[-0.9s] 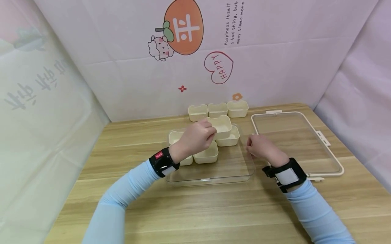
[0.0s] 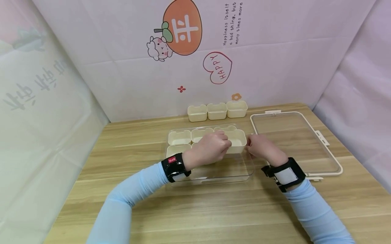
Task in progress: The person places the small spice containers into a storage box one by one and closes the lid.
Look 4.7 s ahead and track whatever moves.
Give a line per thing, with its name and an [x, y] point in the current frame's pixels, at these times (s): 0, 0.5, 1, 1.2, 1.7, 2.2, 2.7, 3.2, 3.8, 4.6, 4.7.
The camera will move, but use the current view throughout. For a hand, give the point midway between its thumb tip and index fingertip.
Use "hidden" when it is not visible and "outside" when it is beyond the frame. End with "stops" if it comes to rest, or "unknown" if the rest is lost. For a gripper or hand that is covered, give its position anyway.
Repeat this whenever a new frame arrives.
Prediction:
small cream spice container: [235, 141] [236, 146] [235, 149] [234, 149] [233, 149] [233, 149] stops
left hand: [229, 147] [232, 152] [230, 154] [229, 153] [228, 154] [228, 154] [229, 155] [230, 156] [227, 141] [210, 114] [210, 112]

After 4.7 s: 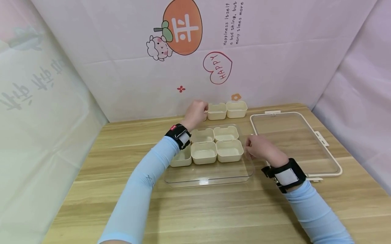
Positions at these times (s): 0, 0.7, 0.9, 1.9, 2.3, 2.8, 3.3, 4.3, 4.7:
small cream spice container: [202, 117] [202, 117] [202, 117] [200, 113] [199, 113] [196, 113] [191, 117] [178, 124] [177, 133]
left hand: [209, 113] [205, 109] [202, 109] [200, 111] [199, 110] [195, 114] [191, 120] [183, 133] [181, 139]

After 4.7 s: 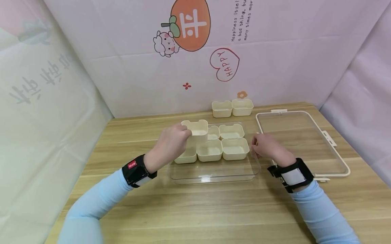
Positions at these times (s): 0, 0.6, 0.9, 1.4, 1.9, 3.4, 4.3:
small cream spice container: [195, 131] [193, 142] [191, 152] [189, 160] [188, 165] stops
left hand: [188, 137] [186, 150] [184, 160] [182, 170] [181, 174] [180, 177] [182, 175]

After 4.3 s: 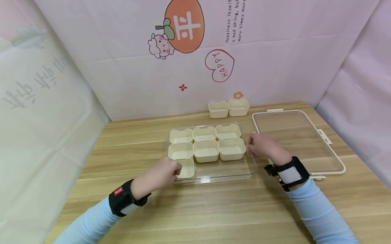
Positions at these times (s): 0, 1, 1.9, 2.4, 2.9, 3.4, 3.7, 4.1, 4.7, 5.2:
left hand: [178, 176] [200, 142] [214, 106] [221, 101] [221, 102] [221, 105] [222, 108] [221, 108] [221, 107] [216, 107]

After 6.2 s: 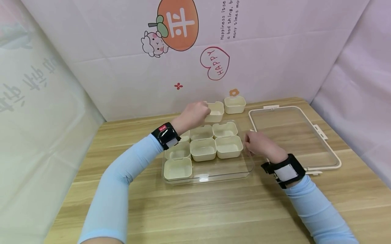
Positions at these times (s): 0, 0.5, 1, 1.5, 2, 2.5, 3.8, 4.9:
small cream spice container: [214, 112] [206, 109] [202, 112] [203, 120] [205, 131] [207, 145] [208, 163] [207, 166]
left hand: [209, 117] [200, 114] [198, 119] [199, 129] [200, 140] [197, 151] [196, 168] [198, 171]

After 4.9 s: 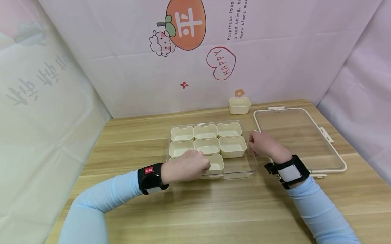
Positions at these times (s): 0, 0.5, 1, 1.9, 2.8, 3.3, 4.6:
left hand: [202, 169] [203, 170] [207, 176] [204, 172] [204, 166] [222, 141] [237, 101]

